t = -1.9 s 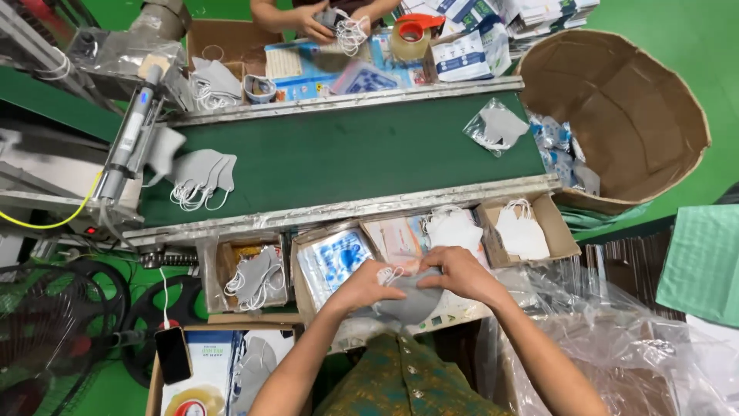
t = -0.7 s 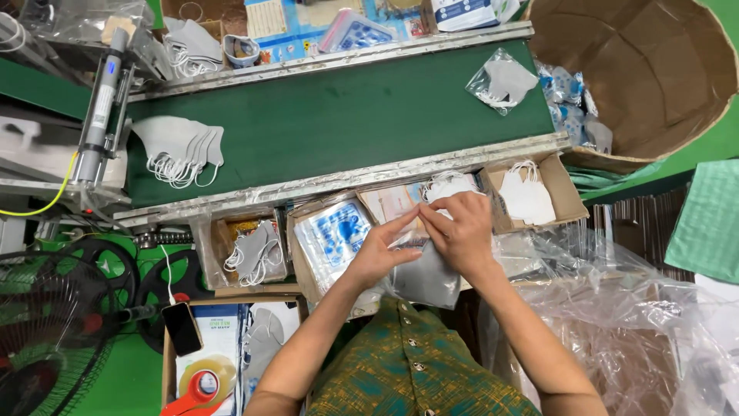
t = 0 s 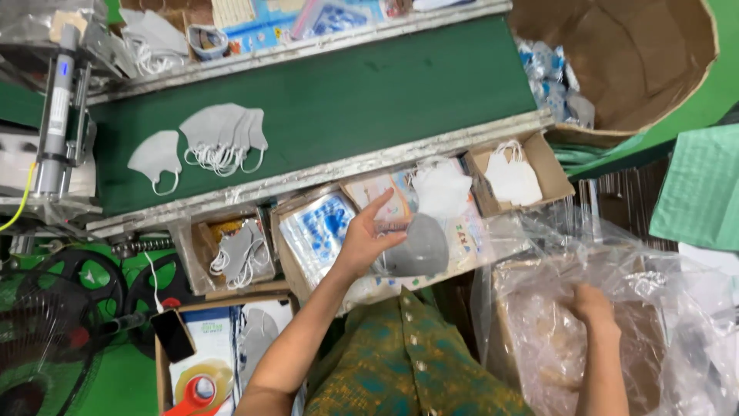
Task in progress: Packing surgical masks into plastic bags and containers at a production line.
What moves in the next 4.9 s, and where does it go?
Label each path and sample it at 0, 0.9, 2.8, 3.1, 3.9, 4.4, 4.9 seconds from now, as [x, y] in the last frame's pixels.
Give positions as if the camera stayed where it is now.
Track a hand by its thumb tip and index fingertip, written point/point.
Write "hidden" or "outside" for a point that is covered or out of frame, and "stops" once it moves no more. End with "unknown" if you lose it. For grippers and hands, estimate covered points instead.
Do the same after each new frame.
grey mask stack in clear bag: [416, 246] [416, 265] hidden hidden hidden hidden hidden
stack of grey masks: [225, 136] [225, 136] [225, 136] [225, 136] [268, 106] [426, 231] [476, 224]
left hand: [403, 237]/[391, 191] [375, 220]/[371, 226] unknown
right hand: [549, 272]/[555, 254] [469, 229]/[466, 238] unknown

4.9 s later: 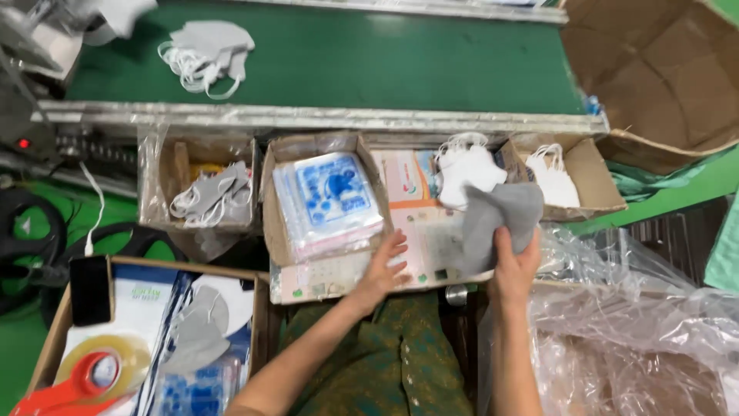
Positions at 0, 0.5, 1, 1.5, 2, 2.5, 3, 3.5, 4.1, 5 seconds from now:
stack of grey masks: [502, 222] [438, 266] [431, 274] [450, 247] [418, 235] [412, 238] [438, 238] [435, 267] [447, 302] [453, 293]
clear plastic bag: hidden hidden hidden [323, 200] [367, 223] [401, 228] [437, 240] [440, 266] [451, 293] [453, 287]
left hand: [407, 271]/[398, 231] [421, 276]/[420, 239] [424, 284]/[436, 260] [345, 219]/[344, 216] [362, 210]/[363, 206] [401, 227]/[396, 192] [427, 271]/[433, 203] [436, 276]/[447, 243] [450, 274]/[465, 233] [458, 268]/[463, 225]
right hand: [489, 231]/[501, 215] [437, 272]/[462, 237] [413, 271]/[426, 225] [431, 261]/[447, 235] [402, 245]/[419, 219] [419, 225]/[408, 206] [449, 264]/[456, 250] [453, 277]/[455, 258] [496, 257]/[500, 240] [615, 357]/[631, 339]

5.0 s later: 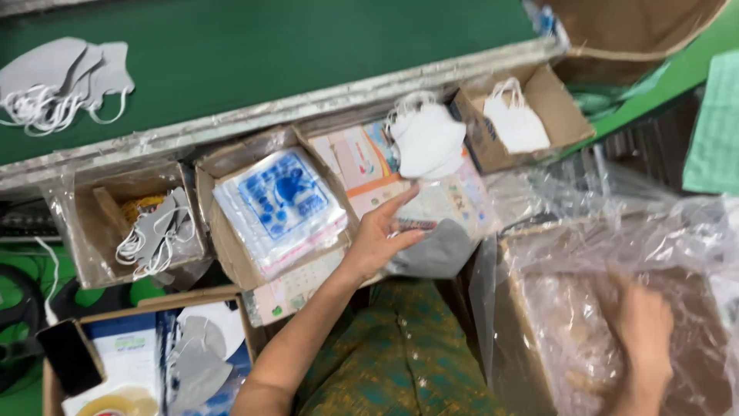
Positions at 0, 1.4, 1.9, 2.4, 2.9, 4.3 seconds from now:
stack of grey masks: [433, 248] [435, 10] stops
stack of grey masks: [63, 81] [131, 73] [330, 144] [458, 165] [413, 246] [405, 230]
clear plastic bag: [431, 244] [436, 11] stops
left hand: [418, 234]/[414, 186] [170, 71]/[85, 43] [312, 163]/[315, 144] [379, 243]/[365, 207] [406, 259]/[394, 214] [305, 198]/[303, 198]
right hand: [596, 274]/[609, 252] [445, 121]/[450, 99] [370, 147]/[381, 80] [441, 189]/[449, 168] [418, 242]/[431, 202] [386, 252]/[395, 218]

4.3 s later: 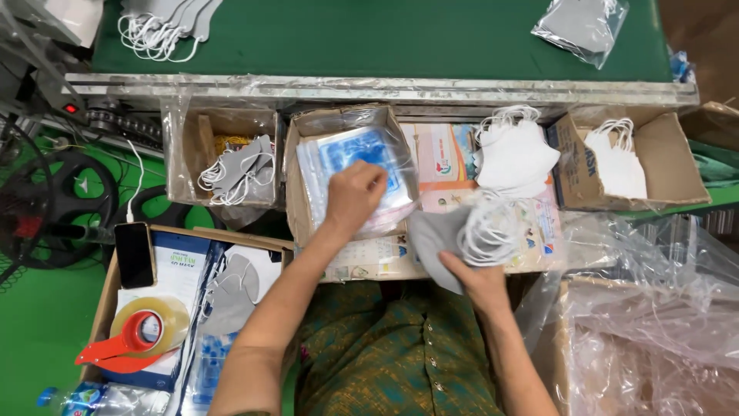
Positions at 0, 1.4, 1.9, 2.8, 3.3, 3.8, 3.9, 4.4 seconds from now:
stack of grey masks: [465, 240] [469, 237] [467, 261] [472, 279] [472, 300] [458, 257] [452, 235] [610, 31]
clear plastic bag: [367, 177] [469, 240] [474, 255] [474, 274] [475, 297] [459, 254] [450, 233] [610, 32]
left hand: [383, 178]/[382, 178] [465, 252]/[474, 228] [470, 244]/[477, 202] [482, 263]/[485, 215] [456, 260]/[477, 239] [428, 222]/[414, 216] [408, 197]/[398, 183] [274, 185]/[262, 172]
right hand: [443, 255]/[462, 225] [483, 249]/[487, 237] [509, 239]/[512, 223] [653, 384]/[664, 358] [533, 287]/[520, 264] [501, 251]/[517, 250] [482, 221]/[499, 216] [508, 134]/[513, 116]

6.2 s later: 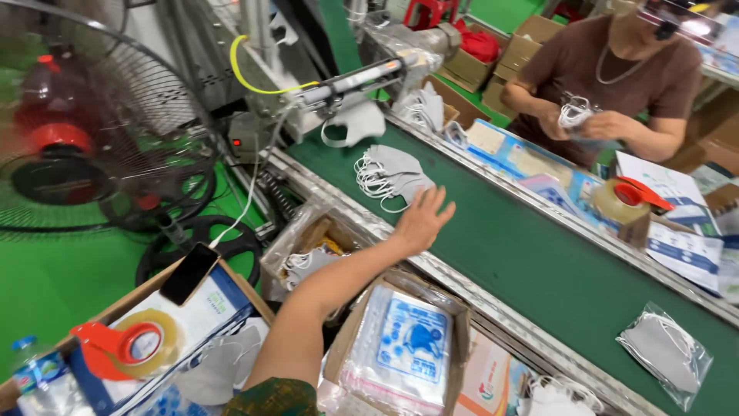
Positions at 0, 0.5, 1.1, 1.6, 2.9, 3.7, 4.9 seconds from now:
stack of grey masks: [393, 176] [466, 208] outside outside outside outside outside
clear plastic bag: hidden hidden hidden [422, 352] [425, 350] outside outside
left hand: [436, 230]/[452, 203] [446, 219]/[450, 209] [453, 412]/[468, 391] outside [423, 373]/[428, 367] outside/[470, 412] outside

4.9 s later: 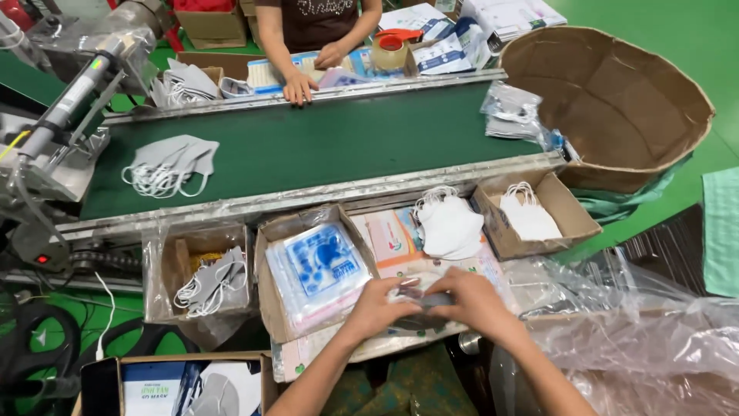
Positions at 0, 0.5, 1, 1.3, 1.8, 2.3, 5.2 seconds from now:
stack of grey masks: [420, 303] [422, 344] [430, 340] [438, 354] [435, 323] [439, 342] hidden
clear plastic bag: [420, 300] [421, 337] [429, 325] [437, 339] [434, 314] [438, 331] hidden
left hand: [417, 308]/[420, 287] [424, 331]/[433, 309] [429, 328]/[431, 281] [434, 342]/[443, 294] [425, 314]/[425, 275] [430, 327]/[438, 290] [260, 193]/[237, 168]
right hand: [431, 318]/[433, 301] [432, 326]/[429, 319] [443, 290]/[442, 275] [462, 292]/[467, 287] [642, 411]/[637, 384] [473, 331]/[464, 304] unknown

